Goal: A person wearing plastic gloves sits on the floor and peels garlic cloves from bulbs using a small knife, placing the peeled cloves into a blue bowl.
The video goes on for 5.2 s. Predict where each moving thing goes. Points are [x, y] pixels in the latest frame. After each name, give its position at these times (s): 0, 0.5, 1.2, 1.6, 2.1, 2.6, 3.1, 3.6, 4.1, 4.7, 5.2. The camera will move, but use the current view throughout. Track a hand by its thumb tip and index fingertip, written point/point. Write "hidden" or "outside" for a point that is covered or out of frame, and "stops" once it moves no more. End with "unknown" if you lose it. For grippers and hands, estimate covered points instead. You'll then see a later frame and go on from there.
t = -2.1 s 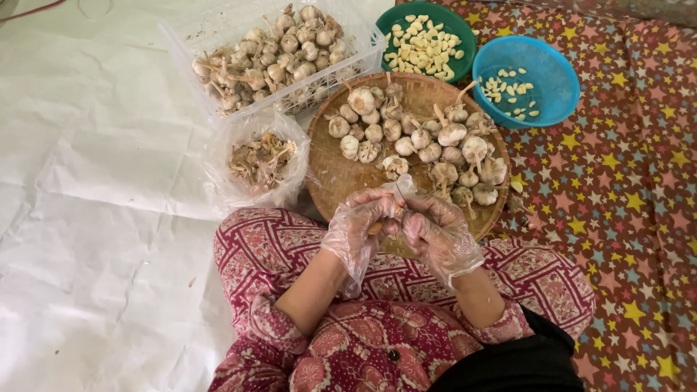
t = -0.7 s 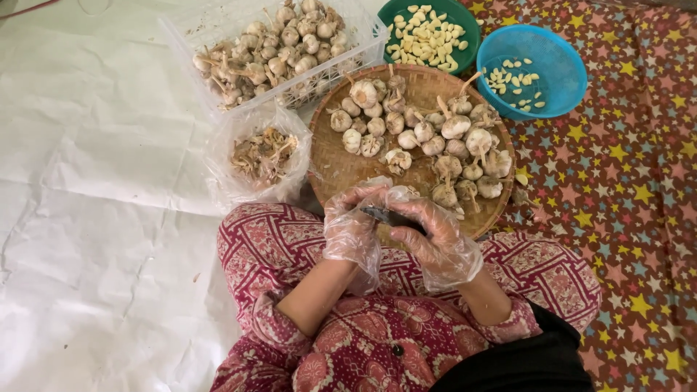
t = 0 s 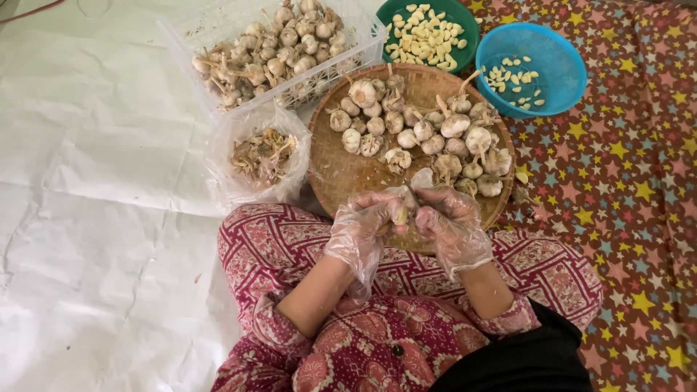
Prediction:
small knife: [412, 200] [403, 206] [405, 195] [399, 186] [407, 191] [423, 183] [409, 195] [414, 185] [405, 195] [403, 189] [410, 188]
garlic clove: [401, 216] [397, 214] [400, 197] [396, 196] [398, 203] [402, 190] [395, 190] [383, 180] [392, 190] [378, 177] [376, 173]
left hand: [407, 206]/[401, 199] [400, 199]/[392, 197] [398, 200]/[389, 187] [392, 202]/[380, 185] [393, 206]/[381, 187] [395, 213]/[386, 180] [394, 195]/[389, 180] [386, 187]/[383, 189] [389, 194]/[391, 193] [379, 188]/[377, 181] [369, 187]/[364, 179]
right hand: [418, 206]/[417, 192] [410, 219]/[401, 187] [417, 204]/[412, 188] [410, 197]/[403, 185] [416, 195]/[412, 181] [432, 195]/[426, 183] [420, 205]/[409, 190] [423, 198]/[407, 177] [414, 208]/[400, 175] [415, 204]/[404, 177] [418, 202]/[404, 175]

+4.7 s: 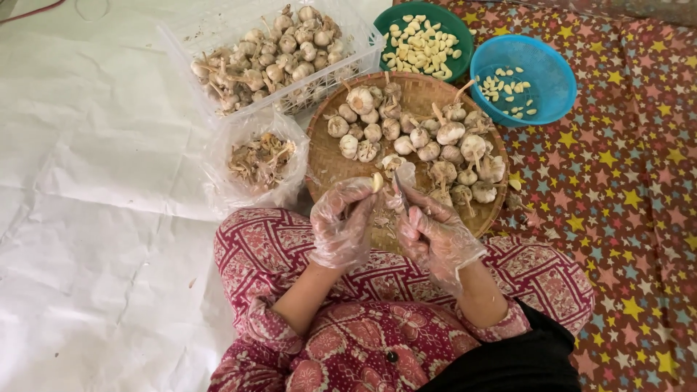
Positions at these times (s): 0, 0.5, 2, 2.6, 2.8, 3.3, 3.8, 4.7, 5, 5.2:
small knife: [401, 195] [408, 194] [416, 190] [474, 55] [460, 133] [436, 181] [429, 192] [402, 210] [401, 205] [401, 202]
garlic clove: [377, 182] [374, 178] [405, 187] hidden hidden hidden hidden hidden hidden hidden
garlic clove: hidden hidden hidden [350, 190] [361, 188] [370, 194] [371, 205] [386, 205] stops
left hand: [378, 192]/[376, 186] [367, 192]/[362, 184] [368, 195]/[366, 193] [356, 201]/[347, 175] [366, 198]/[358, 172] [371, 198]/[368, 183] [366, 216]/[360, 200] [377, 218]/[376, 201] [383, 210]/[379, 197] [375, 203]/[370, 197]
right hand: [412, 210]/[401, 183] [415, 207]/[402, 181] [422, 194]/[412, 184] [476, 50]/[471, 57] [461, 121]/[453, 121] [442, 189]/[424, 176] [435, 197]/[419, 183] [386, 211]/[390, 206] [395, 216]/[390, 223] [402, 212]/[392, 195]

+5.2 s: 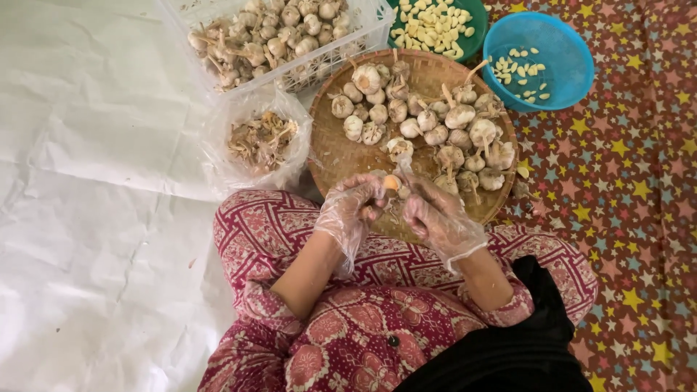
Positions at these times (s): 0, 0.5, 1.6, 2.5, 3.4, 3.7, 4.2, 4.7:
small knife: [405, 185] [392, 197] [407, 187] [395, 199] [385, 197] [402, 190] stops
garlic clove: [392, 183] [390, 185] [398, 207] [371, 169] [375, 171] [389, 187] [387, 190] [383, 191]
left hand: [378, 185]/[372, 179] [381, 190]/[380, 177] [390, 214]/[391, 191] [376, 188]/[373, 165] [373, 192]/[375, 169] [383, 189]/[383, 167] [382, 189]/[381, 169] [378, 192]/[379, 169]
right hand: [406, 196]/[396, 178] [388, 207]/[384, 166] [413, 190]/[407, 170] [406, 207]/[395, 179] [391, 213]/[387, 191] [411, 197]/[404, 176] [407, 204]/[399, 179] [409, 203]/[397, 173]

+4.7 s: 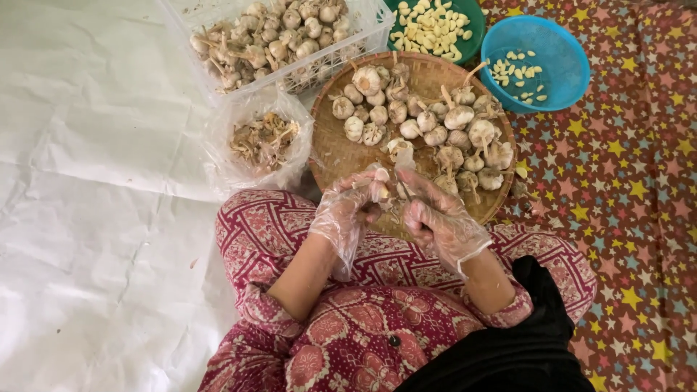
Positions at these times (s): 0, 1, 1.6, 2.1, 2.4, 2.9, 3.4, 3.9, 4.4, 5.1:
small knife: [404, 191] [403, 189] [412, 195] [403, 197] [427, 191] [430, 193] [437, 180] [393, 212] [407, 193] [425, 171]
garlic clove: [382, 192] [390, 195] [387, 187] [379, 194] [384, 193] [395, 199] [397, 198] [379, 192] [384, 191] [396, 205]
left hand: [378, 193]/[378, 170] [385, 190]/[387, 175] [386, 198]/[378, 163] [372, 203]/[382, 179] [387, 201]/[370, 161] [409, 207]/[387, 165] [408, 203]/[394, 166] [380, 202]/[369, 172] [388, 202]/[369, 167] [403, 213]/[386, 162]
right hand: [409, 203]/[396, 174] [410, 201]/[404, 178] [407, 203]/[402, 182] [410, 206]/[402, 185] [428, 193]/[407, 178] [404, 189]/[407, 193] [417, 187]/[415, 194] [400, 219]/[395, 167] [413, 207]/[400, 178] [427, 171]/[420, 147]

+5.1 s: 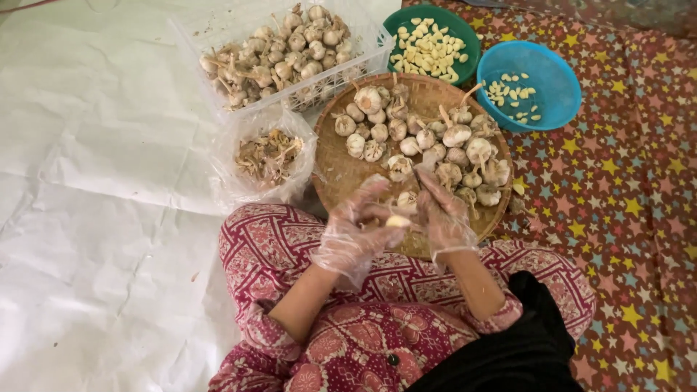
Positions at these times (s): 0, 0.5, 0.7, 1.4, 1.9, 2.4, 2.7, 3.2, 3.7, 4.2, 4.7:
small knife: [425, 189] [408, 204] [393, 211] [408, 201] [392, 215] [417, 206] [402, 214] [398, 215] [398, 221] [400, 216] [402, 209]
garlic clove: [397, 221] [381, 198] [388, 200] [390, 199] [386, 198] [380, 194] [392, 202] stops
left hand: [404, 229]/[387, 180] [384, 208]/[371, 184] [387, 210]/[375, 186] [388, 211]/[378, 186] [380, 209]/[373, 194] [381, 198]/[368, 194] [401, 213]/[388, 207] [386, 221]/[385, 209] [394, 220]/[388, 220] [395, 211]/[394, 215] [396, 208]/[391, 213]
right hand: [427, 189]/[420, 166] [417, 215]/[403, 180] [400, 222]/[394, 179] [420, 212]/[404, 188] [398, 226]/[392, 189] [423, 214]/[403, 191] [413, 222]/[398, 189] [409, 229]/[400, 193] [408, 227]/[393, 199] [411, 226]/[398, 196] [414, 221]/[403, 194]

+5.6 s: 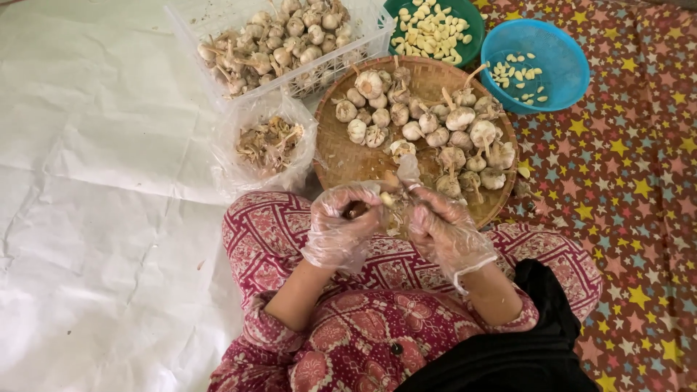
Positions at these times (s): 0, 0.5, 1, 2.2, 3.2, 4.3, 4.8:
small knife: [407, 196] [401, 205] [415, 195] [423, 183] [438, 214] [536, 213] [521, 191]
left hand: [381, 216]/[376, 197] [383, 194]/[374, 184] [389, 202]/[392, 183] [375, 177]/[373, 160] [373, 217]/[383, 208] [360, 206]/[366, 198] [358, 204]/[361, 198]
right hand: [419, 208]/[407, 181] [413, 216]/[397, 182] [406, 200]/[407, 167] [395, 194]/[394, 170] [428, 225]/[429, 226] [516, 215]/[527, 208] [513, 207]/[514, 196]

